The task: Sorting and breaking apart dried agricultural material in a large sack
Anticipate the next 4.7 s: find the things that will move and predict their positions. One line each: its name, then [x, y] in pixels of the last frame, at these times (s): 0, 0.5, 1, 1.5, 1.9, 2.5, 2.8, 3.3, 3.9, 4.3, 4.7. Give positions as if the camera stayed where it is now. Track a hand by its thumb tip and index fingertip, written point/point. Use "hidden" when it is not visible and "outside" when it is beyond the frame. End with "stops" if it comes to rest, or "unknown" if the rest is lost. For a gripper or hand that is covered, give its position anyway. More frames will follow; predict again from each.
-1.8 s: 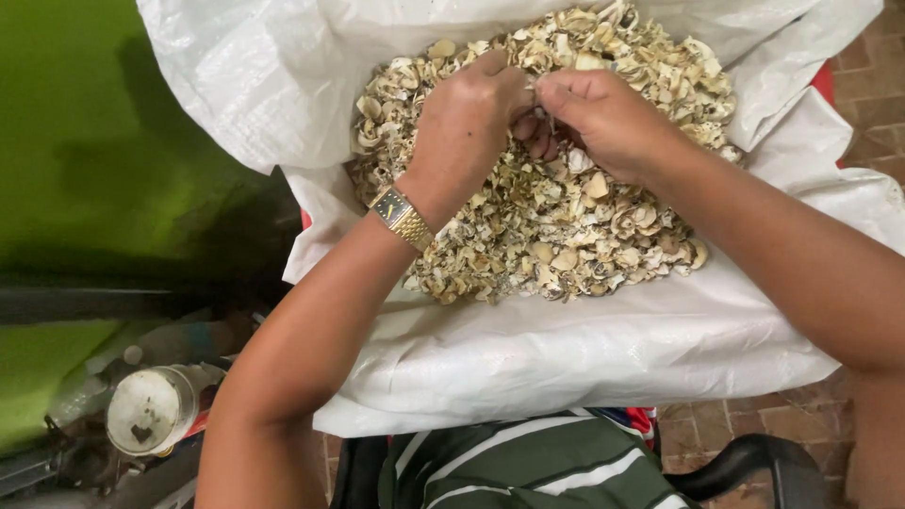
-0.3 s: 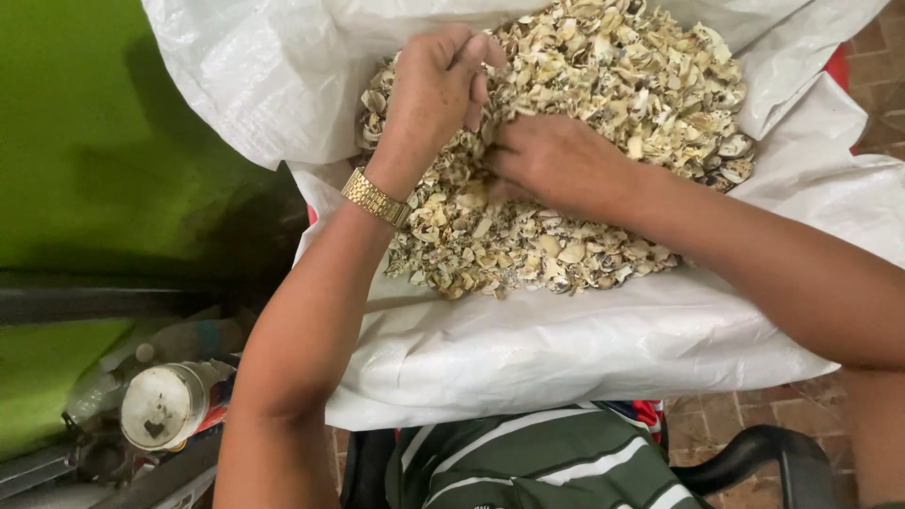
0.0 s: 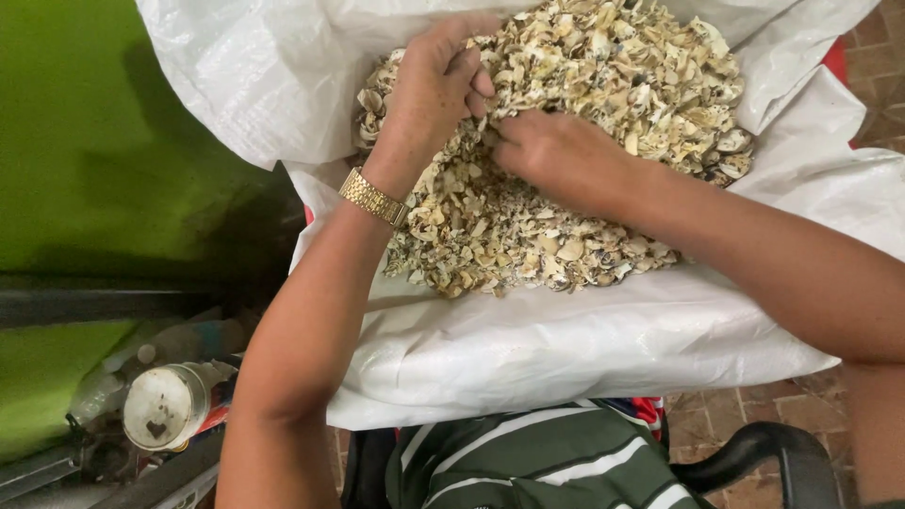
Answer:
pale dried husk piece: hidden hidden [518, 89] [556, 109] [552, 124] hidden hidden hidden hidden hidden hidden
pale dried husk piece: hidden hidden hidden hidden hidden hidden hidden hidden hidden [500, 134] [509, 113]
left hand: [475, 54]/[502, 28] [475, 33]/[487, 71] [501, 82]/[504, 105] [512, 96]/[541, 49] [524, 72]/[522, 83] [469, 27]/[474, 52] [452, 42]/[469, 33] [489, 44]/[486, 110] [492, 43]/[492, 75] [496, 53]/[489, 79] [479, 67]/[499, 73]
right hand: [509, 159]/[522, 164] [514, 237]/[474, 242] [528, 90]/[540, 113] [542, 76]/[554, 106] [536, 96]/[536, 98] [514, 291]/[505, 287] [506, 185]/[507, 195] [505, 246]/[447, 259] [506, 112]/[514, 126] [499, 131]/[522, 131] [544, 109]/[496, 104]

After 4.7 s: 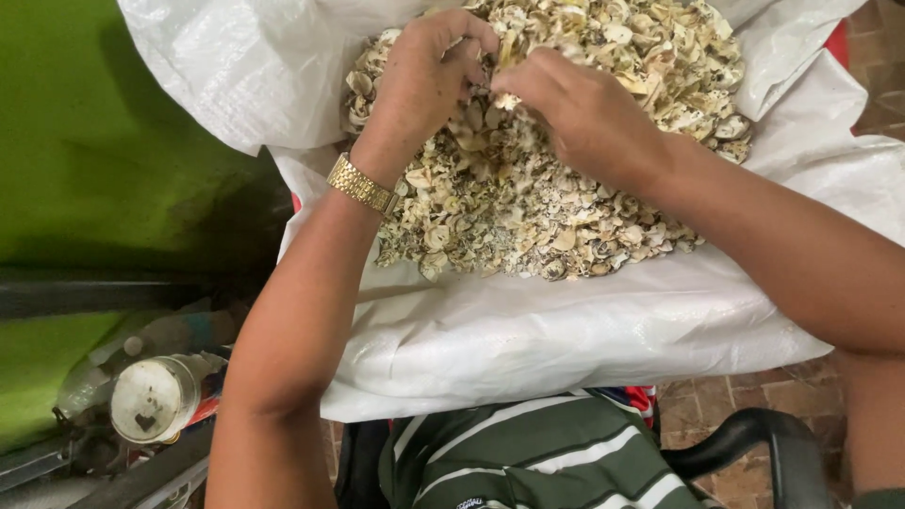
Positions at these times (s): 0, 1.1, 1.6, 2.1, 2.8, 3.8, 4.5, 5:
pale dried husk piece: hidden hidden [541, 61] [530, 57] [540, 64] [539, 48] [525, 56] [532, 81]
left hand: [474, 51]/[495, 57] [489, 54]/[493, 68] [549, 85]/[536, 10] [523, 68]/[526, 37] [526, 45]/[551, 34] [536, 55]/[537, 54] [527, 57]/[525, 63] [531, 71]/[535, 76]
right hand: [542, 95]/[491, 89] [499, 288]/[495, 265] [556, 48]/[554, 38] [552, 58]/[541, 57] [532, 75]/[537, 53] [552, 51]/[554, 67] [518, 83]/[541, 67] [520, 85]/[542, 90]

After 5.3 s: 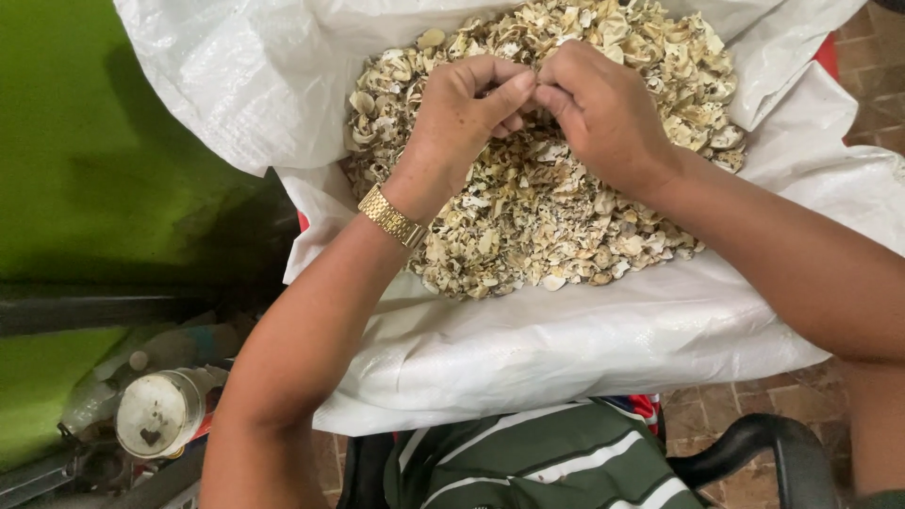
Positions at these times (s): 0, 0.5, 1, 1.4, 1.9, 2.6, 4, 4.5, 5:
left hand: [532, 85]/[535, 93] [530, 62]/[536, 84] [504, 48]/[509, 72] [502, 49]/[491, 93] [498, 49]/[490, 97] [525, 88]/[516, 105] [474, 51]/[489, 66] [496, 42]/[483, 85] [537, 107]/[522, 117]
right hand: [540, 82]/[551, 100] [547, 75]/[551, 95] [541, 95]/[542, 101] [468, 211]/[476, 208] [491, 169]/[493, 182] [538, 83]/[528, 101] [571, 221]/[579, 235] [538, 266]/[554, 265] [549, 92]/[534, 113]

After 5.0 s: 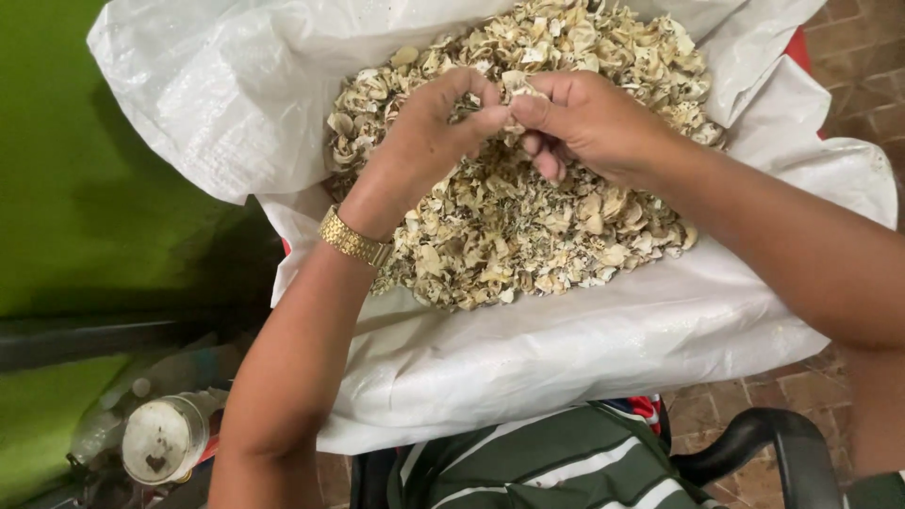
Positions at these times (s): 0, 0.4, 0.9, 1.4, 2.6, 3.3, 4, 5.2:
clump of pale dried husks: [520, 93] [518, 90] [520, 93] [512, 95] [515, 102] [513, 90] [505, 97] [501, 115]
left hand: [506, 117]/[491, 128] [517, 115]/[503, 130] [516, 117]/[511, 101] [501, 82]/[489, 111] [495, 121]/[503, 102] [501, 89]/[495, 99] [505, 86]/[488, 156] [498, 91]/[517, 136]
right hand: [517, 101]/[504, 123] [517, 84]/[514, 133] [520, 99]/[516, 123] [513, 93]/[502, 115] [517, 110]/[515, 124] [515, 102]/[514, 127] [500, 121]/[504, 109] [523, 97]/[528, 117]

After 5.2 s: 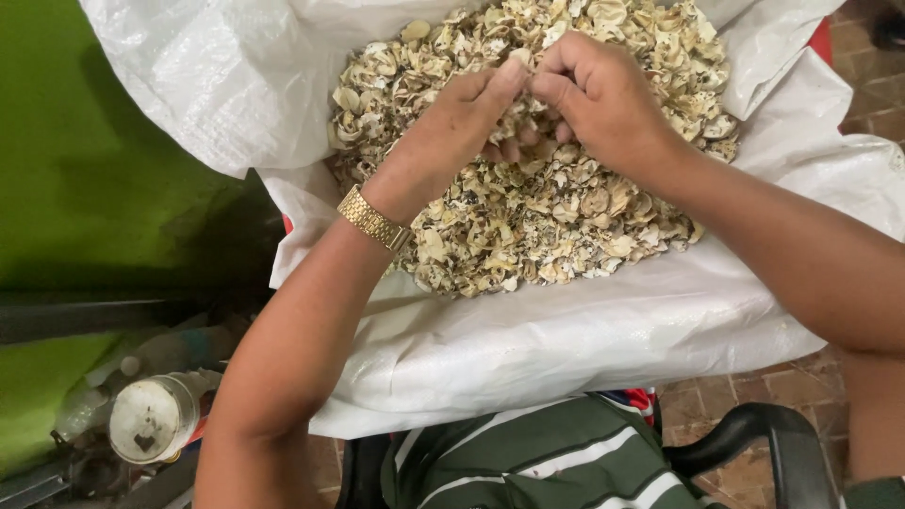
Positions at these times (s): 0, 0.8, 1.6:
left hand: [522, 65]/[536, 115] [460, 20]/[445, 85] [441, 32]/[472, 39]
right hand: [543, 76]/[547, 97] [583, 219]/[617, 236] [579, 272]/[611, 250]

